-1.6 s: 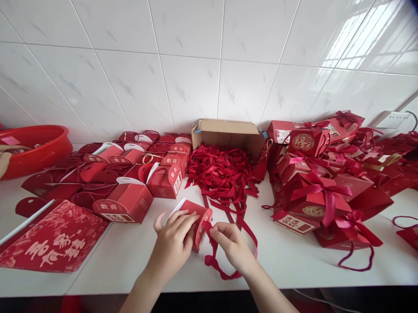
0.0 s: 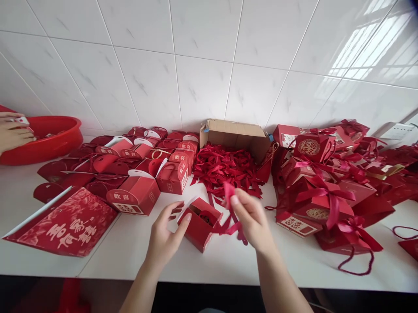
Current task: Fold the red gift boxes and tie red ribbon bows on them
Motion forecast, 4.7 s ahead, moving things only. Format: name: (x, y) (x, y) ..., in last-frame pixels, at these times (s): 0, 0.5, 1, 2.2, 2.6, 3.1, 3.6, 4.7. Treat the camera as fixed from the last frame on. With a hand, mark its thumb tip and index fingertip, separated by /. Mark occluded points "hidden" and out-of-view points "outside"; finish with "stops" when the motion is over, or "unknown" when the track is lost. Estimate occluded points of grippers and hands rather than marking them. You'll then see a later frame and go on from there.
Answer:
small red gift box: (200, 223) (200, 227) (200, 228) (208, 231) stops
red satin ribbon: (229, 217) (205, 220) (203, 219) (206, 229) (203, 222) (208, 220) stops
left hand: (188, 214)/(184, 206) (195, 206)/(192, 205) (196, 208)/(192, 206) (184, 214)/(180, 226) (152, 235)/(146, 241) (187, 214)/(189, 220) (190, 212)/(179, 225) (191, 214)/(181, 227)
right hand: (234, 198)/(233, 217) (204, 209)/(212, 226) (200, 209)/(208, 226) (213, 205)/(213, 209) (238, 244)/(231, 249) (232, 229)/(231, 220) (231, 219)/(234, 232) (230, 220)/(234, 238)

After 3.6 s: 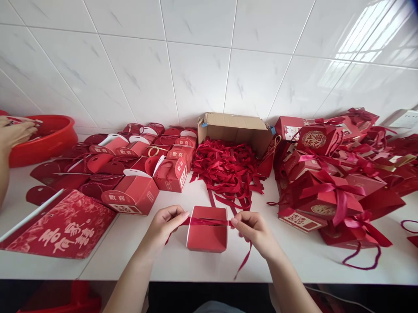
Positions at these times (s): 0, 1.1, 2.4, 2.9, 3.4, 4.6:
red satin ribbon: (208, 222) (207, 223) (209, 218) (207, 220) (205, 225) (206, 203)
left hand: (188, 212)/(177, 226) (189, 214)/(180, 228) (152, 212)/(153, 205) (150, 202)/(154, 194) (175, 194)/(184, 183) (207, 200)/(213, 210)
right hand: (231, 218)/(235, 232) (231, 220)/(236, 237) (257, 208)/(255, 211) (259, 194)/(253, 190) (242, 185)/(236, 191) (217, 191)/(203, 195)

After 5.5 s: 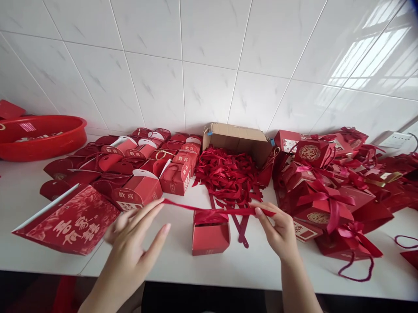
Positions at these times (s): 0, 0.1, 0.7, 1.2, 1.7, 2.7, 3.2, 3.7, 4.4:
red satin ribbon: (212, 212) (210, 219) (211, 221) (208, 222) (208, 222) (209, 220) (208, 223) stops
left hand: (168, 228)/(168, 206) (161, 240)/(161, 221) (161, 243)/(160, 232) (148, 238)/(147, 231) (151, 242)/(150, 236) (203, 224)/(191, 209) (206, 226)/(194, 240) (209, 231)/(204, 240) (206, 230)/(199, 233)
right hand: (256, 210)/(247, 207) (258, 221)/(252, 225) (255, 227)/(253, 240) (264, 226)/(261, 236) (267, 230)/(265, 241) (220, 238)/(220, 218) (222, 232)/(219, 225) (224, 231)/(221, 234) (217, 245)/(219, 213)

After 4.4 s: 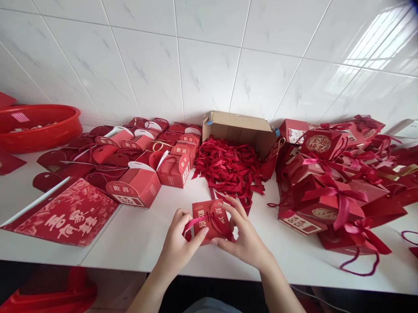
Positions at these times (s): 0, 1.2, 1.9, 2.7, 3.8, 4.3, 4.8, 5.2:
small red gift box: (211, 222) (211, 223) (211, 227) (214, 228) (204, 231) stops
red satin ribbon: (206, 219) (209, 222) (211, 225) (232, 218) (212, 224) (213, 217) (210, 213) (208, 216)
left hand: (203, 225)/(196, 229) (203, 228)/(202, 228) (194, 217)/(185, 234) (215, 221)/(210, 219) (194, 220)/(189, 242) (209, 208)/(211, 202) (203, 215)/(203, 217) (201, 220)/(199, 224)
right hand: (215, 241)/(217, 208) (219, 225)/(221, 221) (227, 225)/(241, 236) (239, 220)/(239, 211) (214, 218)/(208, 219) (209, 221)/(206, 232) (210, 217)/(207, 221) (210, 218)/(211, 214)

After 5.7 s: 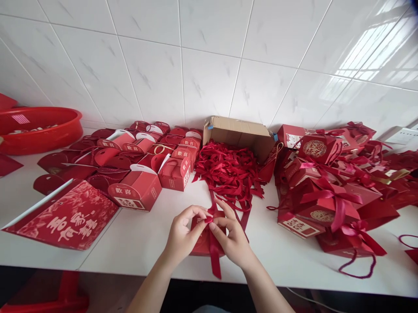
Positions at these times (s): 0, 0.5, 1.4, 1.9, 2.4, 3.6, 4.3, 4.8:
small red gift box: (207, 235) (209, 235) (210, 238) (207, 242) (205, 243) (208, 241) (210, 242) (211, 243)
red satin ribbon: (211, 223) (213, 225) (210, 230) (212, 234) (206, 235) (204, 231) (213, 234) (212, 232)
left hand: (206, 217)/(205, 219) (202, 225)/(209, 221) (203, 227)/(209, 229) (201, 228)/(206, 231) (200, 224)/(205, 228) (209, 227)/(199, 228) (215, 230)/(207, 235) (216, 232)/(210, 235)
right hand: (210, 223)/(208, 233) (214, 218)/(218, 239) (223, 227)/(218, 226) (224, 252)/(220, 238) (218, 235)/(202, 235) (224, 235)/(203, 244) (231, 228)/(232, 233) (229, 223)/(231, 226)

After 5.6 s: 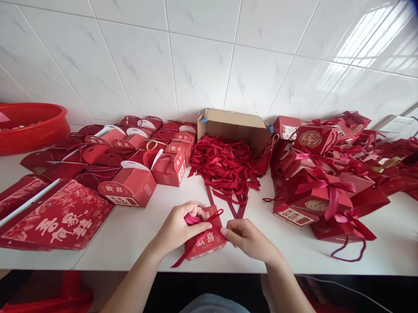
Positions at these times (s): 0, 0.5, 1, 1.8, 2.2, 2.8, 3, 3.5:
red satin ribbon: (206, 223) (204, 225) (208, 222) (216, 224) (214, 224) (214, 226) (213, 226) (209, 228)
left hand: (209, 224)/(205, 222) (208, 218)/(204, 219) (212, 217)/(206, 217) (221, 221)/(213, 219) (218, 215)/(209, 221) unknown
right hand: (220, 229)/(234, 242) (217, 243)/(231, 263) (218, 214)/(216, 205) (233, 215)/(238, 222) (233, 217)/(230, 212) unknown

